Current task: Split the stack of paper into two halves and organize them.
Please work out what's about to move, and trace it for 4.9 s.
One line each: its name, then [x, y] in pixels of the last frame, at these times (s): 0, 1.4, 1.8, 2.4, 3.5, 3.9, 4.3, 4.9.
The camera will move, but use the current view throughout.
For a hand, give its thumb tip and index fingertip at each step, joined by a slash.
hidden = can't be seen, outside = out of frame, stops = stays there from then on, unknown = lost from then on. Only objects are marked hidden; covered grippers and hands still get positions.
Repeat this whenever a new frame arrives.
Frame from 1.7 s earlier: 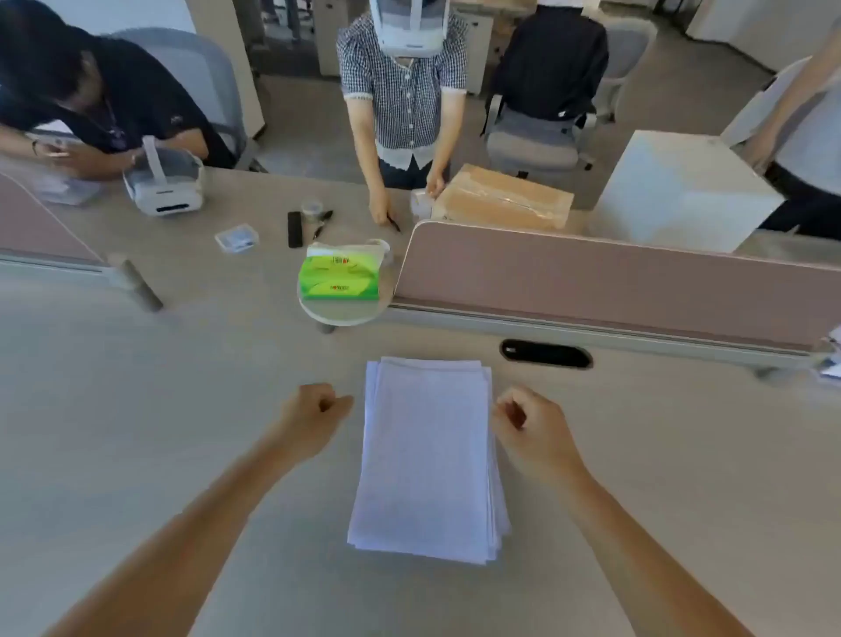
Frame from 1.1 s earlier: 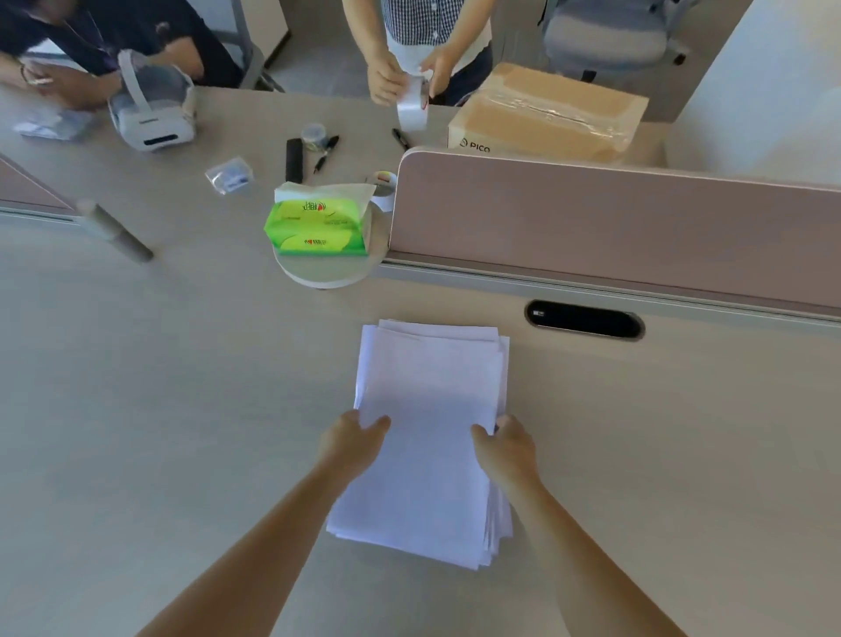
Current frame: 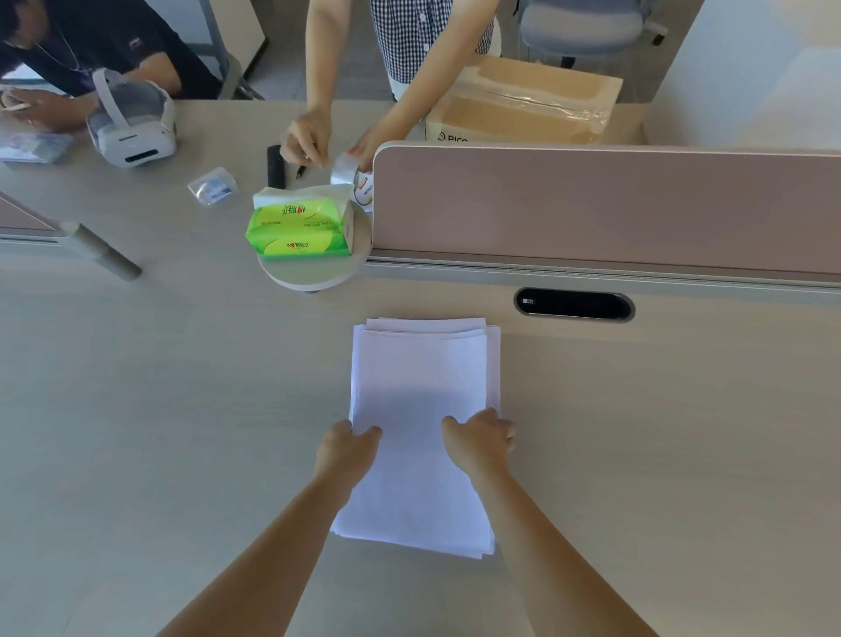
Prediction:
sheaf of white paper: [415, 437] [408, 433] [414, 434] [129, 463] [36, 630] outside outside outside
left hand: [373, 432]/[368, 441] [377, 435]/[370, 438] [367, 414]/[352, 427] [86, 474]/[116, 488] outside outside outside outside
right hand: [454, 425]/[479, 424] [446, 413]/[468, 404] [457, 419]/[449, 406] [219, 474]/[192, 468] [109, 604]/[103, 599] [77, 601]/[74, 581] [63, 586]/[76, 569] [98, 549]/[79, 564]

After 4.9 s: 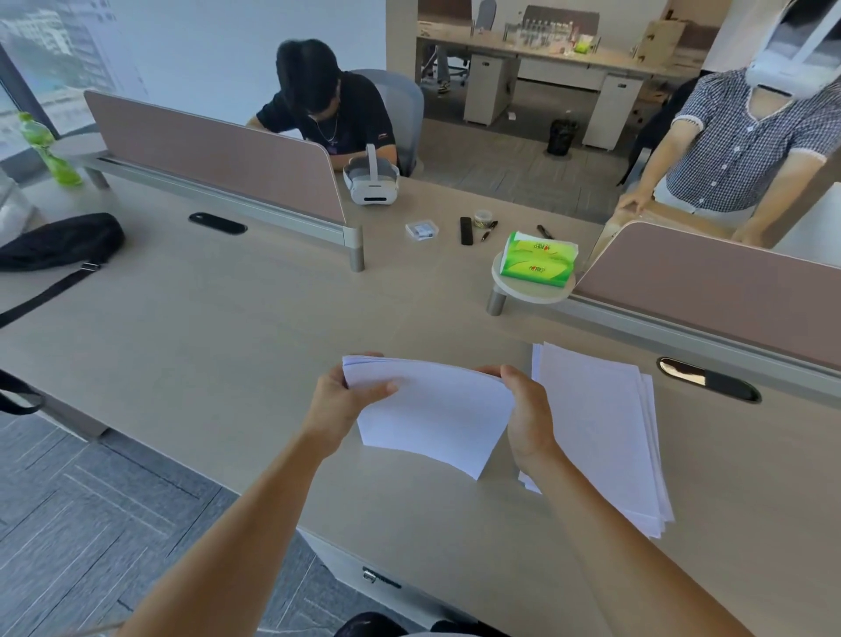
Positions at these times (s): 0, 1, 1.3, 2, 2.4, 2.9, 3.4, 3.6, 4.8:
sheaf of white paper: [428, 411] [425, 409] [395, 391] [209, 345] [138, 338] [96, 348] [147, 292] [152, 278] [179, 264]
left hand: [396, 386]/[386, 364] [360, 392]/[353, 394] [316, 370]/[318, 370] [96, 314]/[120, 349] outside outside [58, 294]/[9, 314] [73, 278]/[39, 299] [141, 253]/[128, 260]
right hand: [503, 368]/[473, 380] [472, 391]/[476, 396] [445, 355]/[451, 358] [254, 230]/[227, 243] [181, 229]/[156, 249] [131, 255]/[151, 282] [191, 247]/[185, 260] [199, 243]/[185, 247] [209, 254]/[205, 259]

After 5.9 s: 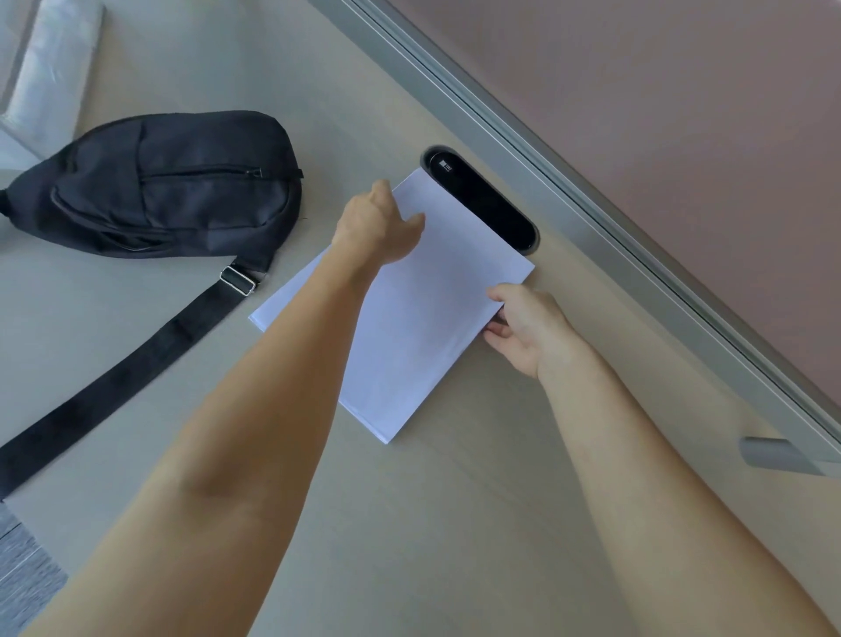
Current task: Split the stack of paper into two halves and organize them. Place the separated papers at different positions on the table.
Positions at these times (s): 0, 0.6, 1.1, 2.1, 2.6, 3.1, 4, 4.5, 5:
sheaf of white paper: [401, 299] [410, 295] [419, 280] stops
left hand: [417, 212]/[385, 199] [350, 254]/[316, 263] [247, 327]/[230, 344] [307, 383]/[316, 381] outside unknown
right hand: [486, 299]/[481, 293] [433, 370]/[422, 363] [432, 393]/[434, 398] [480, 440]/[464, 449] outside unknown

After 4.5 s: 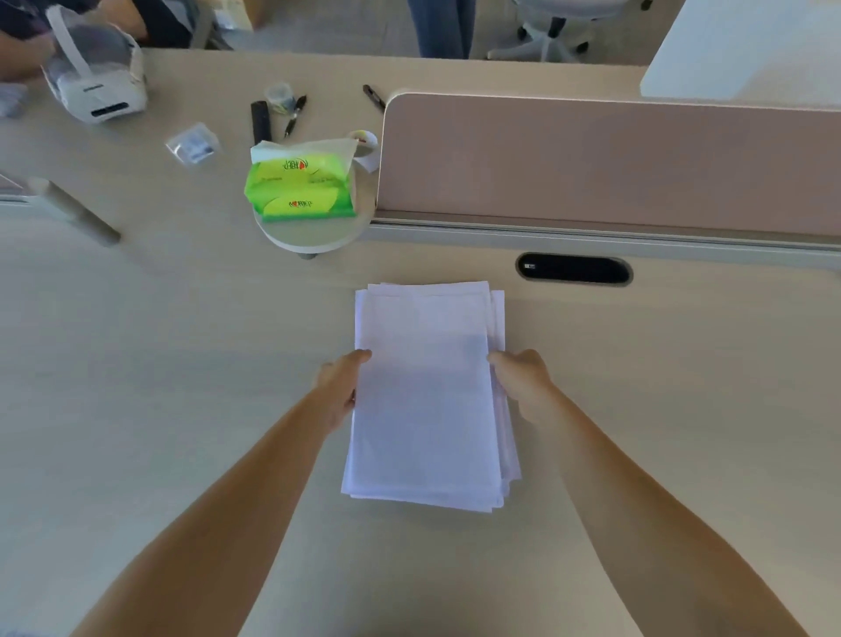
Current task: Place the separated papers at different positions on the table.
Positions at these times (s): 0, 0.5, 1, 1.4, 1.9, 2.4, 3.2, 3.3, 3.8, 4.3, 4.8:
sheaf of white paper: [424, 394] [412, 390] [409, 378] [287, 315] [177, 434] [93, 478] [82, 478] [73, 477] [55, 487] [72, 474] [81, 467]
left hand: [373, 354]/[367, 367] [368, 358]/[367, 371] [364, 347]/[356, 358] [238, 335]/[228, 324] [99, 448]/[100, 413] outside/[38, 433] outside/[15, 410] outside/[24, 411] outside outside outside/[30, 423]
right hand: [489, 362]/[491, 372] [452, 358]/[456, 369] [455, 368]/[450, 364] [363, 358]/[350, 360] [227, 438]/[241, 444] [102, 495]/[149, 443] [116, 472]/[137, 447] [69, 506]/[143, 448] [132, 432]/[81, 476] [117, 469]/[125, 453] [114, 471]/[121, 450]

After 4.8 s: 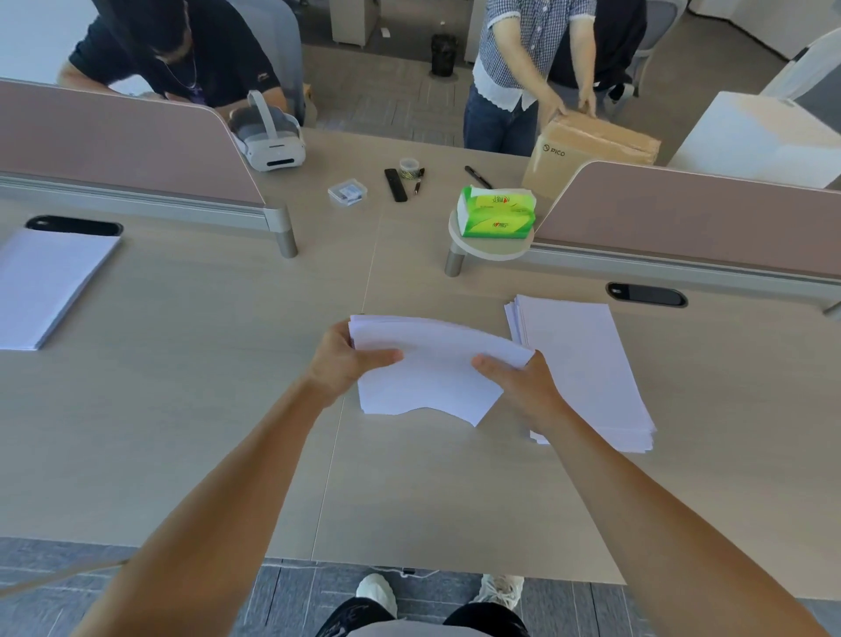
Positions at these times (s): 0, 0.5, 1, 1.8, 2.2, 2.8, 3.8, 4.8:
sheaf of white paper: [431, 365] [425, 369] [424, 367] [387, 334] [290, 286] [273, 317] [288, 319] [294, 319]
left hand: [402, 359]/[394, 334] [397, 357]/[379, 321] [375, 365]/[375, 344] [315, 312]/[311, 306] [234, 282]/[229, 304] [231, 317]/[215, 322] [264, 312]/[244, 324] [256, 372]/[226, 342]
right hand: [471, 360]/[472, 348] [457, 372]/[462, 341] [470, 366]/[473, 355] [448, 303]/[458, 313] [360, 268]/[357, 272] [330, 318]/[328, 331] [365, 318]/[361, 320] [354, 349]/[370, 339]

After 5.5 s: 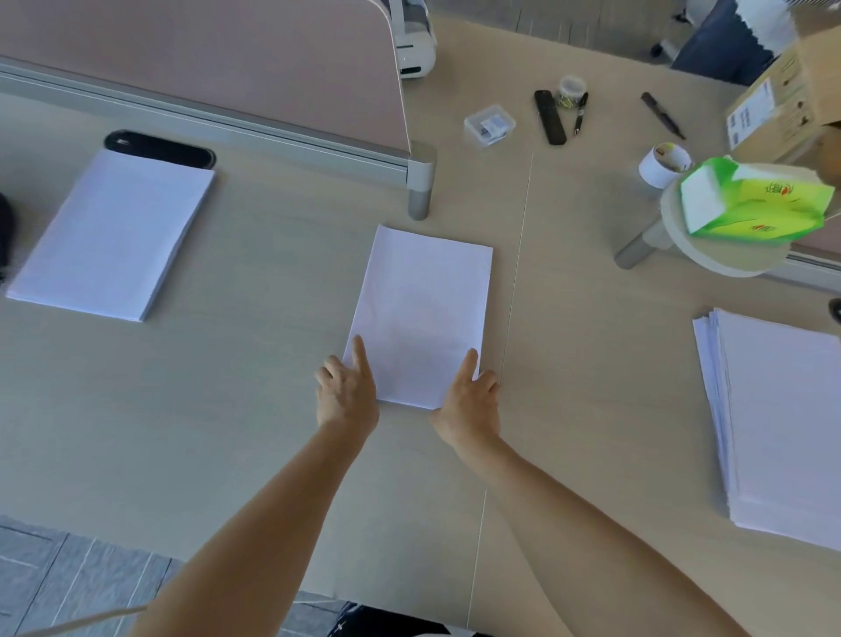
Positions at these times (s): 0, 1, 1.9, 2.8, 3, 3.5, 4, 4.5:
sheaf of white paper: [786, 423] [786, 423] [791, 432] [788, 417] [782, 412] [813, 316] [734, 379] [737, 380]
left hand: [354, 398]/[350, 335] [452, 376]/[431, 315] [789, 430]/[767, 432] [773, 394]/[707, 408] [781, 386]/[714, 387] [786, 363]/[797, 371] [736, 397]/[719, 368] [752, 407]/[705, 369]
right hand: [448, 413]/[476, 352] [561, 363]/[573, 341] outside outside outside outside [796, 396]/[807, 400] [796, 400]/[817, 382]

